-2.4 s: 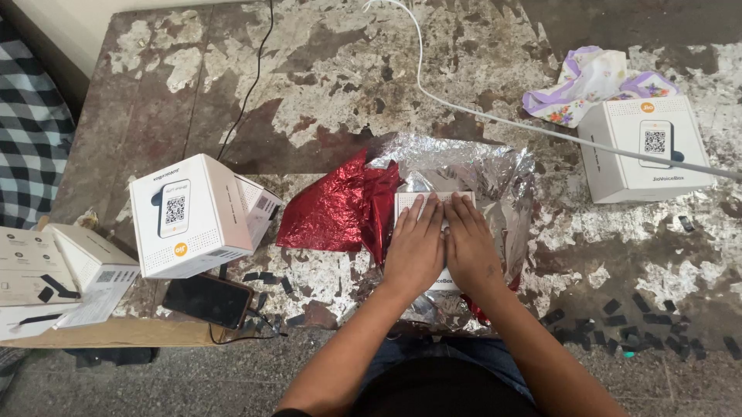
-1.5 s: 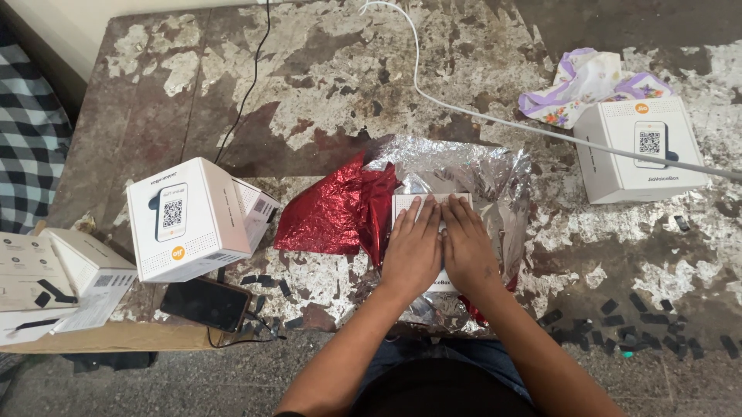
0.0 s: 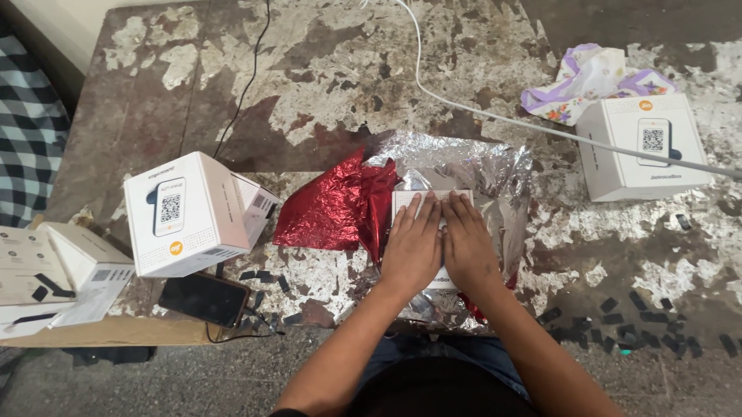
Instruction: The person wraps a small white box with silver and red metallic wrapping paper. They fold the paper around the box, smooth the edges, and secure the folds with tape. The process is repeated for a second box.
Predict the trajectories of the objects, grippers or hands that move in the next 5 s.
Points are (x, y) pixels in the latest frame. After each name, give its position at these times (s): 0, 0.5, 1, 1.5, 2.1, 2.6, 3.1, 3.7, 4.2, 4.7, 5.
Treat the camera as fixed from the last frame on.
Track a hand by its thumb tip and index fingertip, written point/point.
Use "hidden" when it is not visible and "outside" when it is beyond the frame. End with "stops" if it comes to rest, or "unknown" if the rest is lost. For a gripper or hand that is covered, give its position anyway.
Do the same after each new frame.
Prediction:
small white Jio box: (432, 236) (432, 236) (432, 236) (432, 236) (432, 236) (439, 240) (434, 243) (445, 231) (440, 230) (526, 244) (602, 250)
large silver and red foil sheet: (467, 219) (467, 219) (467, 219) (467, 219) (467, 219) (467, 219) (463, 236) (475, 251) (471, 254) (428, 242) (418, 228)
crinkled red and silver foil scrap: (344, 202) (344, 202) (344, 202) (344, 202) (344, 202) (344, 202) (344, 202) (344, 202) (344, 202) (324, 202) (304, 219)
left hand: (439, 232)/(436, 203) (440, 236)/(437, 207) (441, 234)/(437, 205) (440, 238)/(437, 206) (438, 239)/(435, 208) (417, 232)/(394, 204) (404, 242)/(389, 224) (436, 295)/(412, 259) (384, 242)/(388, 228) (396, 263)/(389, 244) (395, 258)/(376, 237)
right hand: (447, 231)/(445, 202) (447, 231)/(446, 203) (449, 233)/(448, 203) (448, 232)/(447, 203) (447, 236)/(448, 207) (456, 252)/(484, 217) (449, 294)/(468, 250) (500, 251)/(510, 234) (472, 244)/(493, 214) (566, 270)/(556, 254) (630, 285)/(648, 271)

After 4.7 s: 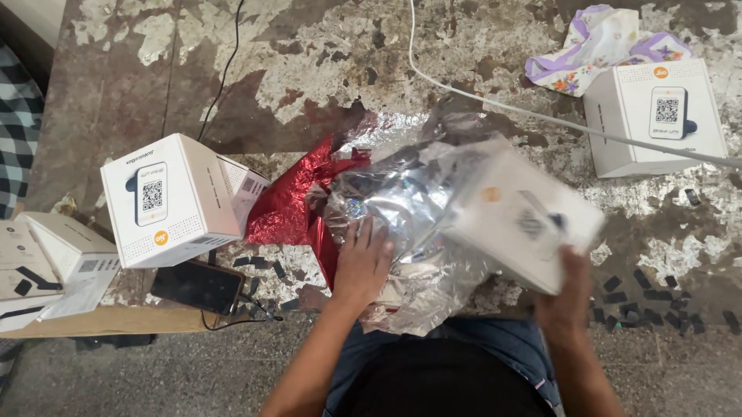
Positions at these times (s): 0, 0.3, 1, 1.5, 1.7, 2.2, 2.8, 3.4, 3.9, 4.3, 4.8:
small white Jio box: (525, 220) (603, 224) (593, 209) stops
large silver and red foil sheet: (423, 222) (412, 208) (421, 207) (422, 199) (425, 196) (425, 196) (412, 186) (417, 190) (408, 176) (408, 176) (411, 183)
crinkled red and silver foil scrap: (307, 191) (287, 209) (294, 210) (293, 197) (306, 162) (289, 124) (286, 141) stops
left hand: (391, 245)/(383, 224) (389, 239)/(369, 218) (374, 230)/(369, 210) (313, 211)/(316, 208) (320, 184)/(311, 174) (341, 161)/(330, 138) (376, 229)/(387, 219) (357, 224)/(377, 201) (361, 213)/(375, 193) (372, 199)/(377, 180) (372, 250)/(358, 230)
right hand: (566, 247)/(556, 230) (631, 261)/(650, 245) (448, 269)/(452, 235) (452, 277)/(452, 231) (453, 275)/(455, 233) (452, 273)/(454, 231) (432, 249)/(430, 224) (390, 304)/(380, 282) (417, 279)/(404, 270) (430, 316)/(410, 312) (423, 225)/(417, 198)

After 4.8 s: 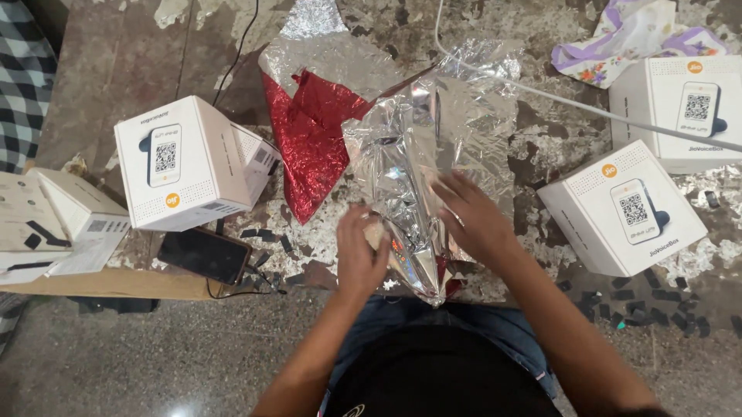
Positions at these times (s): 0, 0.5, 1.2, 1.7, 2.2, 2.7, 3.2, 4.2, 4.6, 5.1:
large silver and red foil sheet: (432, 168) (441, 170) (456, 180) (481, 163) (463, 168) (471, 171) (472, 171) (471, 163) stops
left hand: (387, 234)/(374, 213) (399, 277)/(388, 241) (399, 287)/(388, 250) (401, 290)/(386, 258) (369, 255)/(369, 234) (353, 250)/(351, 238) (357, 255)/(356, 238) (383, 250)/(380, 240) (390, 255)/(387, 244) (392, 255)/(387, 241)
right hand: (442, 212)/(438, 184) (427, 189)/(435, 154) (389, 199)/(388, 171) (414, 163)/(422, 128) (436, 209)/(434, 186) (432, 233)/(437, 201) (437, 229)/(443, 200) (386, 283)/(396, 256) (391, 273)/(403, 257) (413, 270)/(402, 257)

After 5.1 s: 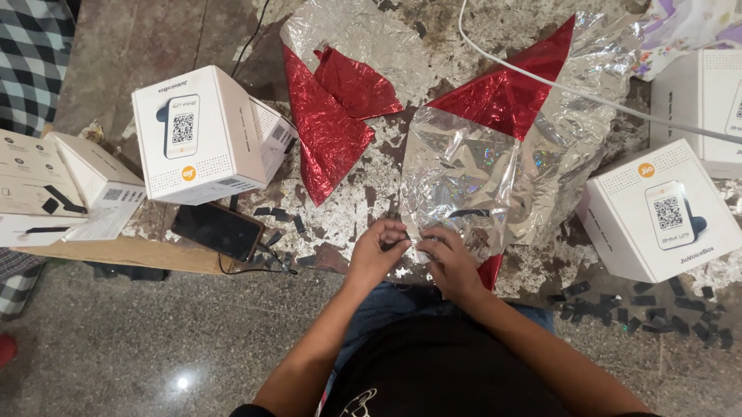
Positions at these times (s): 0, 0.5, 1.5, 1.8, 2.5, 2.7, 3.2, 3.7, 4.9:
large silver and red foil sheet: (500, 153) (500, 152) (482, 155) (481, 156) (482, 154) (484, 158) (493, 159) (494, 168) (508, 163)
small black tape piece: hidden (405, 242) hidden hidden (339, 221) stops
left hand: (410, 243)/(406, 229) (408, 247)/(402, 224) (329, 228)/(327, 223) (330, 233)/(331, 227) (325, 233)/(326, 212) (371, 223)/(375, 203) (447, 200)/(445, 180) (449, 165)/(448, 130) (446, 171)/(439, 128)
right hand: (431, 260)/(421, 246) (432, 242)/(431, 237) (432, 243)/(432, 237) (431, 244)/(430, 237) (424, 257)/(420, 236) (424, 258)/(420, 236) (450, 237)/(447, 229) (466, 207)/(476, 172) (471, 208)/(482, 175)

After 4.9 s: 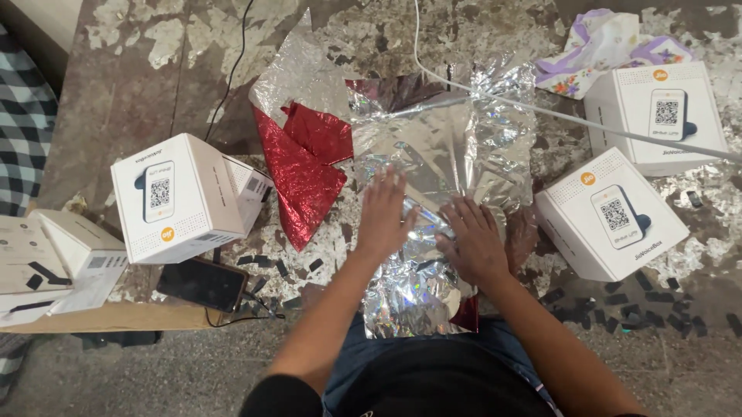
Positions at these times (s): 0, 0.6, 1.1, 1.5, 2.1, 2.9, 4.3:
small white Jio box: (610, 214) (610, 214) (611, 215) (615, 213) (611, 208) (468, 199) (447, 196)
large silver and red foil sheet: (441, 199) (435, 204) (443, 222) stops
left hand: (413, 207)/(399, 169) (414, 220)/(403, 186) (415, 220)/(403, 185) (418, 232)/(407, 196) (418, 237)/(407, 202) (411, 244)/(397, 201) (409, 245)/(394, 208)
right hand: (439, 238)/(445, 206) (588, 254)/(663, 222) (591, 262)/(667, 207) (596, 258)/(668, 211) (586, 249)/(657, 209) (481, 253)/(500, 186) (474, 242)/(487, 209)

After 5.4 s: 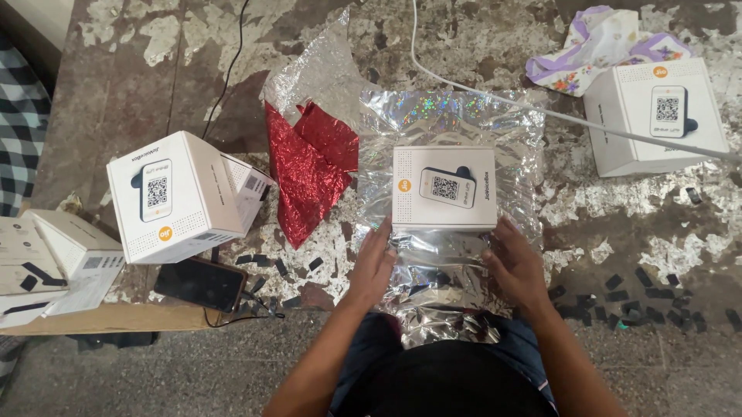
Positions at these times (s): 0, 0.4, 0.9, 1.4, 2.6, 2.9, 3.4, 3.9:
left hand: (394, 250)/(389, 216) (396, 247)/(389, 214) (352, 309)/(378, 293) (380, 287)/(386, 277) (384, 223)/(388, 200) (383, 224)/(392, 200) (380, 228)/(392, 207) (384, 228)/(391, 208)
right hand: (486, 253)/(494, 223) (483, 250)/(492, 222) (513, 287)/(508, 269) (527, 290)/(512, 268) (457, 244)/(488, 197) (460, 247)/(488, 212) (465, 246)/(490, 216) (466, 244)/(493, 217)

